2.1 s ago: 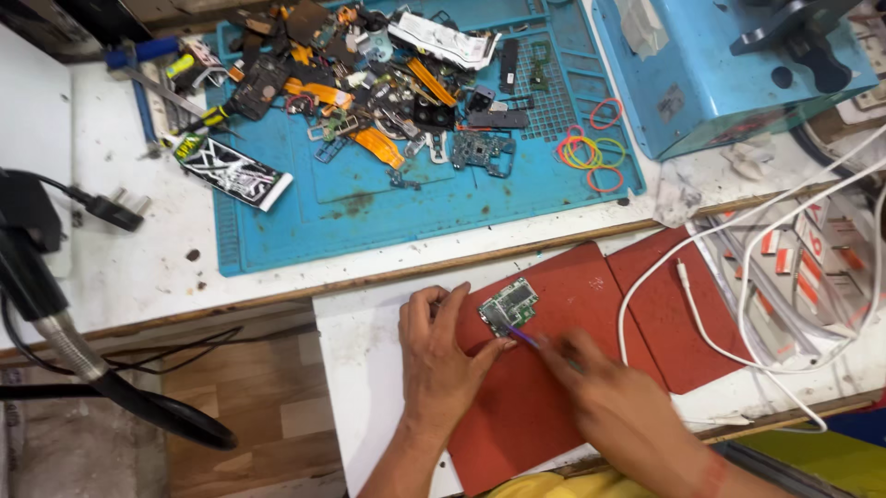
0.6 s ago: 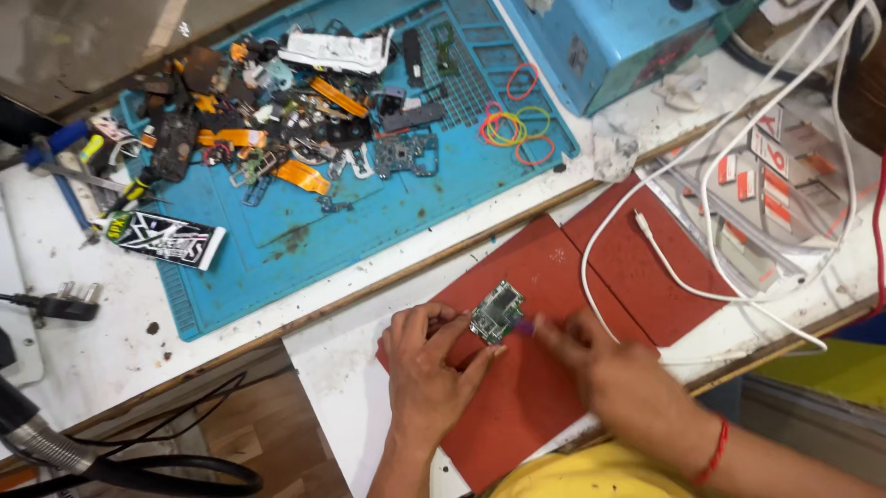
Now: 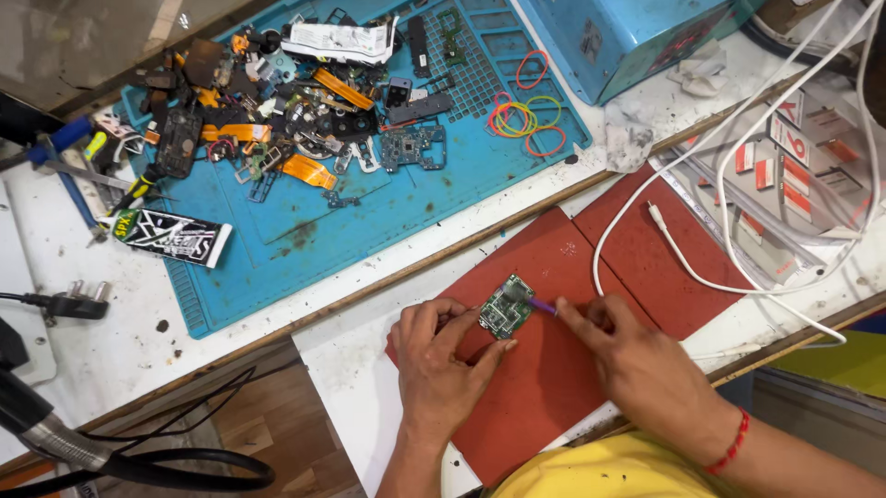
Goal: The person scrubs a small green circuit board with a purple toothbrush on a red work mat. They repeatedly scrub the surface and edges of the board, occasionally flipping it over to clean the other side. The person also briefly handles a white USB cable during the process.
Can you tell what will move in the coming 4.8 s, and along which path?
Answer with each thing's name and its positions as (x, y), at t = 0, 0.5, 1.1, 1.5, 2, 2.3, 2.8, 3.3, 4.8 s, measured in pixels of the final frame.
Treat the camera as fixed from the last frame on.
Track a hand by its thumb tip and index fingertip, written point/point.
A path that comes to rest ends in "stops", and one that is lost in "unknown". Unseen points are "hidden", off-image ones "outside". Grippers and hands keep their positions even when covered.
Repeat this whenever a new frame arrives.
purple toothbrush: (545, 307) (528, 340) (534, 313) (543, 297) (523, 339) (524, 334) (541, 332) (551, 304) (535, 302)
left hand: (508, 349)/(481, 315) (506, 347)/(480, 314) (508, 350)/(477, 317) (509, 353)/(471, 310) (514, 355)/(469, 298) (515, 349)/(468, 292) (512, 347)/(480, 316) (508, 345)/(478, 317) (502, 342)/(474, 320)
right hand: (603, 352)/(560, 297) (591, 376)/(539, 327) (597, 356)/(544, 298) (602, 339)/(558, 285) (600, 385)/(541, 325) (587, 376)/(534, 319) (601, 365)/(553, 321) (602, 344)/(566, 294) (600, 357)/(547, 295)

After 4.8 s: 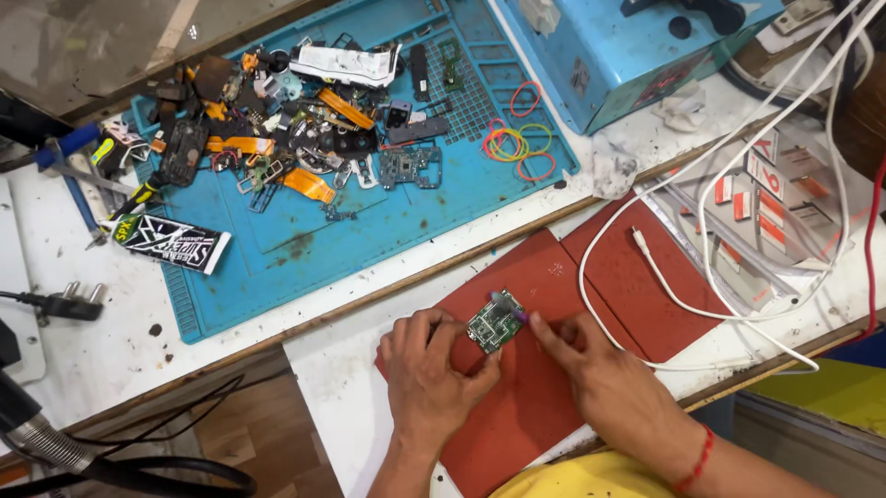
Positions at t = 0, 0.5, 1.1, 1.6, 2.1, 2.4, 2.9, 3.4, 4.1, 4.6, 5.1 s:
purple toothbrush: (523, 317) (510, 344) (507, 344) (523, 340) (526, 307) (506, 349) (516, 342) (542, 336) (524, 301) (506, 346) (512, 353)
right hand: (586, 371)/(535, 311) (578, 382)/(520, 334) (574, 378)/(509, 334) (595, 381)/(535, 332) (591, 354)/(537, 299) (578, 382)/(513, 339) (586, 382)/(526, 334) (603, 387)/(552, 324) (586, 348)/(537, 294) (576, 380)/(514, 336) (587, 392)/(519, 340)

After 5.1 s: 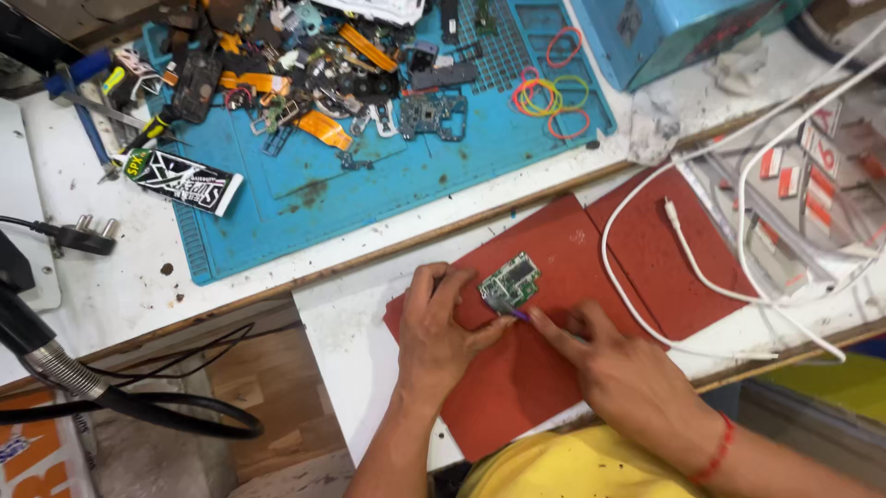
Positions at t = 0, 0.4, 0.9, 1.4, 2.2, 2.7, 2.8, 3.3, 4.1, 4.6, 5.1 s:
purple toothbrush: (521, 315) (527, 300) (521, 314) (537, 275) (499, 295) (544, 262) (526, 300) (538, 297) (545, 286) (531, 273) (521, 292)
left hand: (507, 325)/(471, 274) (503, 321)/(479, 282) (512, 326)/(475, 287) (516, 317)/(465, 284) (504, 317)/(463, 293) (510, 323)/(475, 305) (512, 320)/(476, 298) (509, 321)/(480, 292) stops
right hand: (593, 361)/(529, 303) (590, 350)/(537, 293) (584, 357)/(529, 308) (590, 315)/(548, 266) (573, 341)/(516, 285) (603, 316)/(561, 257) (592, 341)/(536, 288) (599, 351)/(544, 292) (596, 331)/(552, 280) (590, 319)/(536, 268) (581, 337)/(529, 290)

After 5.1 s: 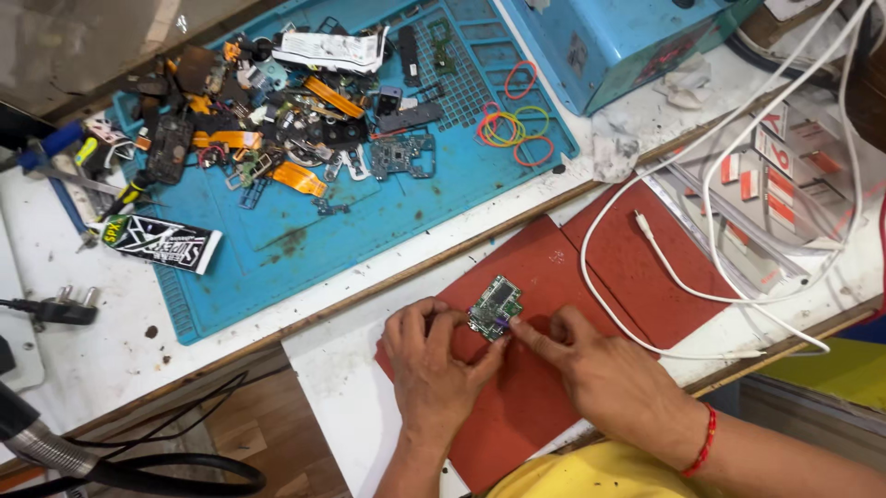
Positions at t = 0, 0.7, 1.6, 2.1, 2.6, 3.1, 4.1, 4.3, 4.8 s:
small green circuit board: (494, 308) (491, 311) (514, 318) (514, 323) (503, 322) (498, 322) (518, 324) (510, 314) (510, 314)
purple toothbrush: (505, 321) (525, 301) (533, 324) (550, 347) (515, 333) (517, 325) (543, 303) (511, 317) (540, 354)
left hand: (497, 347)/(463, 321) (489, 348)/(457, 318) (496, 360)/(480, 315) (495, 362)/(474, 311) (492, 357)/(466, 319) (503, 350)/(459, 342) (530, 364)/(488, 330) (524, 353)/(506, 312) (536, 375)/(542, 349)
right hand: (570, 360)/(513, 318) (595, 342)/(538, 291) (601, 349)/(543, 319) (600, 371)/(541, 331) (584, 374)/(522, 326) (585, 357)/(518, 318) (564, 340)/(546, 303) (544, 382)/(521, 330) (563, 346)/(545, 325)

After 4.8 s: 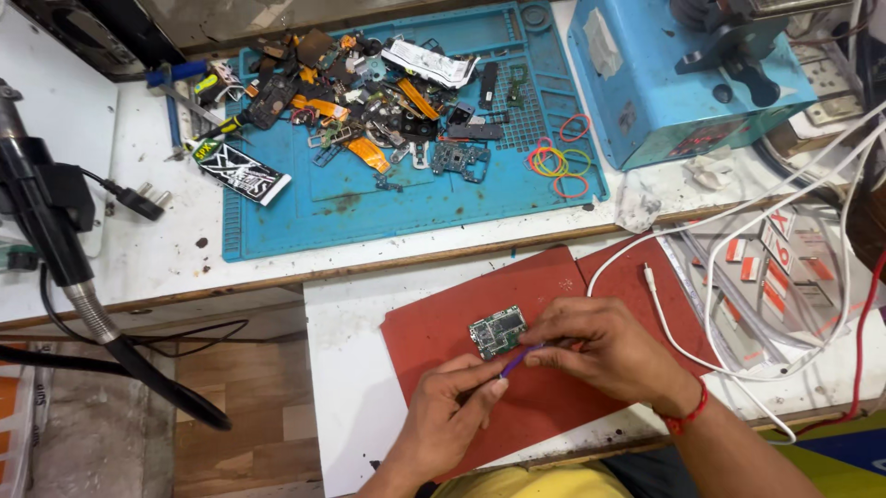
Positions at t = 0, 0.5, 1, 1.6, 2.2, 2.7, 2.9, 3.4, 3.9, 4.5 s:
small green circuit board: (498, 332) (492, 331) (492, 341) (491, 345) (488, 334) (485, 331) (479, 336) stops
purple toothbrush: (514, 364) (463, 346) (480, 361) (470, 359) (487, 363) (484, 362) (483, 347) (473, 345) (485, 347) (492, 351)
left hand: (505, 381)/(516, 363) (423, 399)/(445, 341) (463, 405)/(474, 370) (461, 412)/(460, 371) (476, 412)/(475, 370) (470, 412)/(471, 371) (483, 401)/(473, 363) (474, 401)/(465, 358) (479, 399)/(474, 360) (487, 398)/(481, 362)
right hand: (535, 362)/(524, 339) (521, 345)/(510, 303) (522, 344)/(505, 309) (522, 351)/(509, 324) (521, 343)/(508, 317) (517, 339)/(506, 314) (513, 341)/(503, 313) (513, 337)/(504, 307) stops

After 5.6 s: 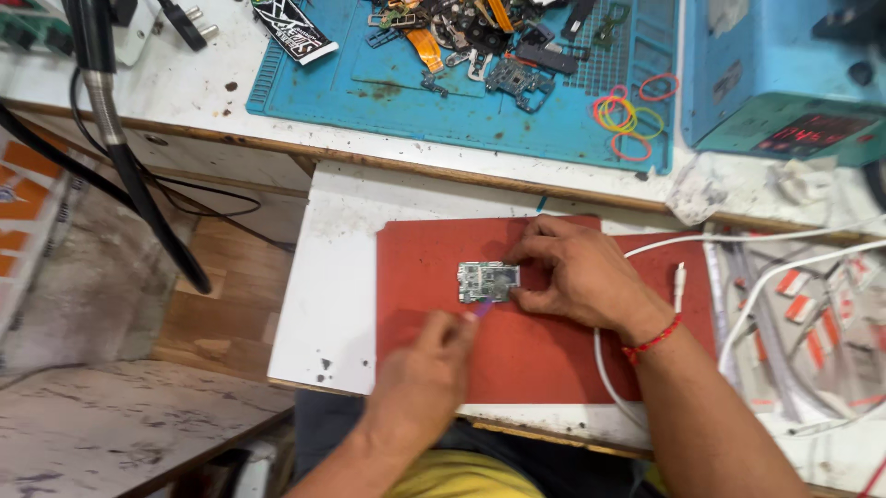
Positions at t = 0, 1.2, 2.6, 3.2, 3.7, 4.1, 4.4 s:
small green circuit board: (489, 282) (491, 283) (496, 285) (497, 300) (481, 287) (485, 290) (491, 302)
purple toothbrush: (482, 310) (472, 297) (472, 315) (464, 315) (458, 306) (464, 310) (456, 300)
left hand: (455, 353)/(470, 316) (455, 341)/(464, 307) (457, 349)/(468, 322) (433, 354)/(453, 316) (427, 343)/(448, 306) (433, 346)/(455, 315) (440, 330)/(447, 311)
right hand: (518, 297)/(514, 263) (520, 297)/(521, 265) (525, 299)/(524, 265) (519, 320)/(510, 269) (494, 314)/(499, 264) (507, 316)/(506, 268) (519, 325)/(515, 287)

